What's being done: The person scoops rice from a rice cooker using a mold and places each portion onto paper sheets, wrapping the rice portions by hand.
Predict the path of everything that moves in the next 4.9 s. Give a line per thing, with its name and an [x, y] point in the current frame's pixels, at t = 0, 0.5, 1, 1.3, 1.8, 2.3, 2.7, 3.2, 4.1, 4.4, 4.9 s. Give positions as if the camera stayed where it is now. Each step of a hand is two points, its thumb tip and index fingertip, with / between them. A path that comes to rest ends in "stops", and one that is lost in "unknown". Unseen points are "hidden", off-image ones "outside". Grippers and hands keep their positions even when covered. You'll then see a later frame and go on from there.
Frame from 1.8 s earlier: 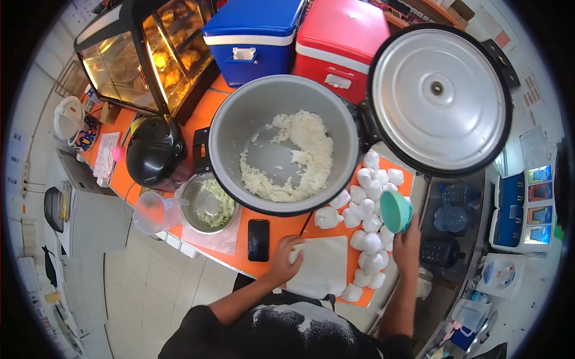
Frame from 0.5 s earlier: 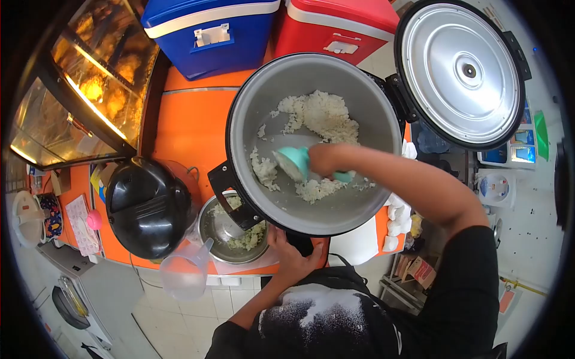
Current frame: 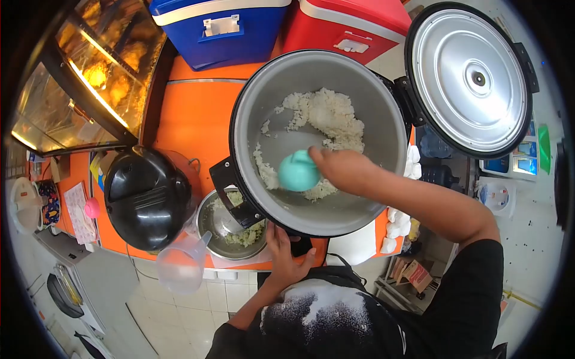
teal rice mold scoop: [299, 171] [279, 184] [381, 220] [364, 234] [349, 236] [390, 171] stops
white paper wrapping sheet: [352, 245] [352, 245] [352, 245] [352, 245] [352, 245] [369, 236] [369, 237] [366, 235] [369, 244] [366, 243] [362, 240]
molded rice portion: hidden hidden [384, 228] hidden hidden hidden [370, 239] [370, 239] hidden hidden hidden
left hand: [312, 247]/[278, 222] [308, 247]/[283, 221] [302, 247]/[292, 231] [337, 241]/[334, 227] [338, 232]/[333, 232] [366, 253]/[370, 239] [355, 240]/[353, 225] [360, 232]/[352, 218] [336, 250]/[343, 248] [335, 240]/[341, 232] [341, 241]/[336, 240]
right hand: [328, 169]/[320, 153] [301, 197]/[304, 193] [401, 227]/[402, 234] [378, 241]/[378, 233] [357, 251]/[361, 235] [404, 193]/[413, 180] [383, 228]/[386, 220] [374, 251]/[376, 239] [374, 251]/[375, 238] [359, 259]/[362, 243] [359, 257]/[365, 240]

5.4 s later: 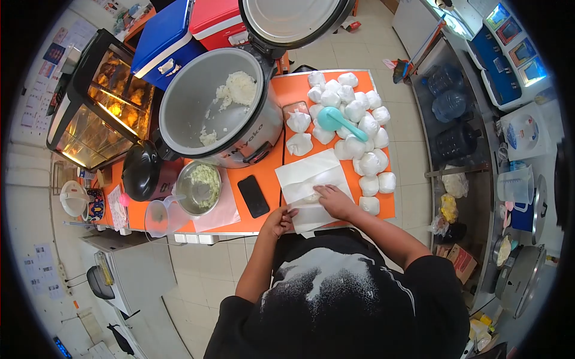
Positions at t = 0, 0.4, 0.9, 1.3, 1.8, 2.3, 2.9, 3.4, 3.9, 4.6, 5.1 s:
teal rice mold scoop: [335, 120] [335, 120] [335, 120] [335, 120] [335, 120] [335, 120] [335, 120] [335, 120] [335, 120] [271, 99] [262, 111]
white paper wrapping sheet: [313, 196] [308, 186] [308, 188] [311, 190] [311, 188] [309, 195] [319, 183] [346, 164] [372, 96] hidden hidden
left hand: [287, 205]/[286, 211] [300, 193]/[296, 186] [295, 192]/[291, 186] [298, 200]/[296, 195] [293, 201]/[296, 196] [299, 195]/[303, 186] [312, 200]/[315, 186] [323, 173]/[307, 154] [267, 203]/[264, 208] [217, 177]/[187, 166] [228, 164]/[191, 162]
right hand: [321, 208]/[317, 194] [320, 183]/[319, 183] [323, 182]/[322, 177] [330, 196]/[326, 186] [328, 187]/[327, 182] [322, 191]/[318, 186] [310, 190]/[316, 174] [336, 162]/[330, 152] [372, 95]/[379, 101] [262, 98]/[255, 78] [261, 109]/[262, 107]

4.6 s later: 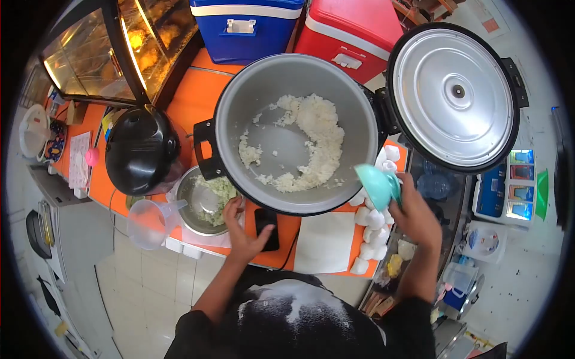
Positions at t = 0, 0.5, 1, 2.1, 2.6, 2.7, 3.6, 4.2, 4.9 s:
teal rice mold scoop: [377, 186] [321, 152] [287, 178] [290, 156] [255, 159] [267, 161] [320, 242] [376, 190] [377, 196]
molded rice portion: hidden hidden hidden hidden [245, 158] [257, 160] [305, 223] [323, 246] [323, 246]
left hand: [270, 225]/[237, 200] [287, 215]/[236, 189] [284, 217]/[235, 186] [271, 218]/[245, 184] [266, 219]/[240, 183] [264, 219]/[238, 184] [302, 257]/[311, 231] [324, 244]/[326, 241] [312, 233]/[317, 217]
right hand: [391, 202]/[395, 175] [335, 163]/[334, 158] [298, 179]/[300, 172] [306, 163]/[307, 150] [269, 173]/[271, 176] [283, 173]/[279, 176] [322, 257]/[330, 242] [382, 210]/[394, 200] [345, 254]/[348, 245]

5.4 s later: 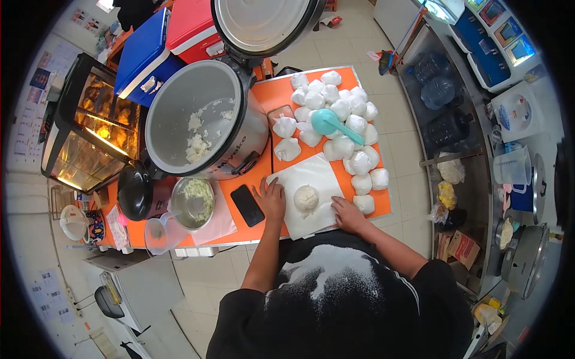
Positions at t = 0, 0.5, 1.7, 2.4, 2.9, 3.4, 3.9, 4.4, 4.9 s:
left hand: [283, 191]/[280, 185] [287, 190]/[284, 190] [281, 188]/[279, 184] [275, 185]/[268, 177] [275, 183]/[270, 181] [304, 205]/[303, 198] [294, 194]/[289, 187] [283, 194]/[281, 186] [288, 192]/[278, 178]
right hand: [337, 216]/[333, 205] [338, 217]/[334, 209] [339, 217]/[336, 212] [339, 217]/[336, 212] [339, 219]/[335, 212] [337, 220]/[334, 213] [301, 174]/[299, 178] [340, 204]/[336, 204] [333, 228]/[333, 214]

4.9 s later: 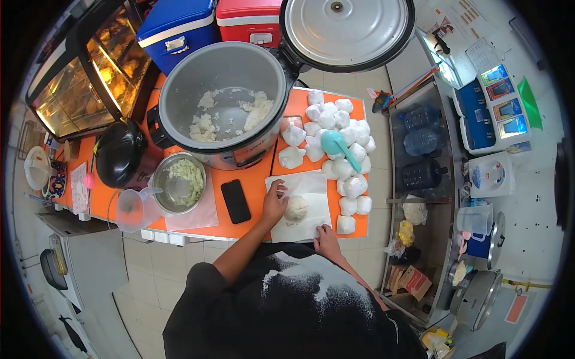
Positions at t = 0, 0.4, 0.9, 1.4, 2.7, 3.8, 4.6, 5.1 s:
white paper wrapping sheet: [299, 209] [298, 207] [304, 208] [295, 210] [284, 193] [293, 208] [294, 206] [298, 213]
left hand: [286, 197]/[282, 182] [272, 216]/[282, 212] [273, 210]/[271, 210] [258, 224]/[252, 225] [278, 208]/[270, 195] [280, 210]/[279, 202] [281, 211]/[279, 206] [284, 228]/[284, 217]
right hand: [316, 240]/[319, 227] [308, 219]/[309, 206] [296, 236]/[299, 212] [299, 238]/[299, 217] [282, 244]/[276, 241] [306, 206]/[308, 199] [308, 203]/[307, 195] [315, 220]/[312, 209]

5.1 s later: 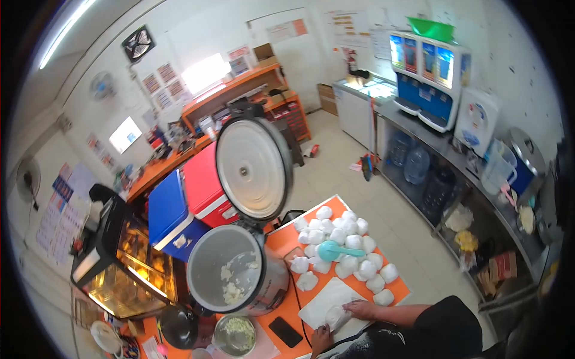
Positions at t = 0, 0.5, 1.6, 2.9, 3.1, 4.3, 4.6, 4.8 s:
teal rice mold scoop: [332, 250] [332, 250] [332, 250] [327, 250] [327, 251] [244, 303] [248, 291] [256, 296]
white paper wrapping sheet: [336, 316] [329, 315] [339, 304] hidden hidden hidden hidden hidden
left hand: [332, 332]/[328, 324] [324, 329]/[322, 327] [344, 306]/[340, 298] [310, 304]/[302, 281] [246, 354]/[239, 327] [241, 326]/[225, 313] [237, 330]/[224, 316] [237, 330]/[225, 316]
right hand: [350, 313]/[342, 307] [344, 307]/[340, 304] [335, 297]/[334, 294] [330, 246]/[332, 234] [336, 253]/[330, 246] [241, 301]/[246, 300] [241, 283]/[239, 279] [250, 295]/[254, 294]

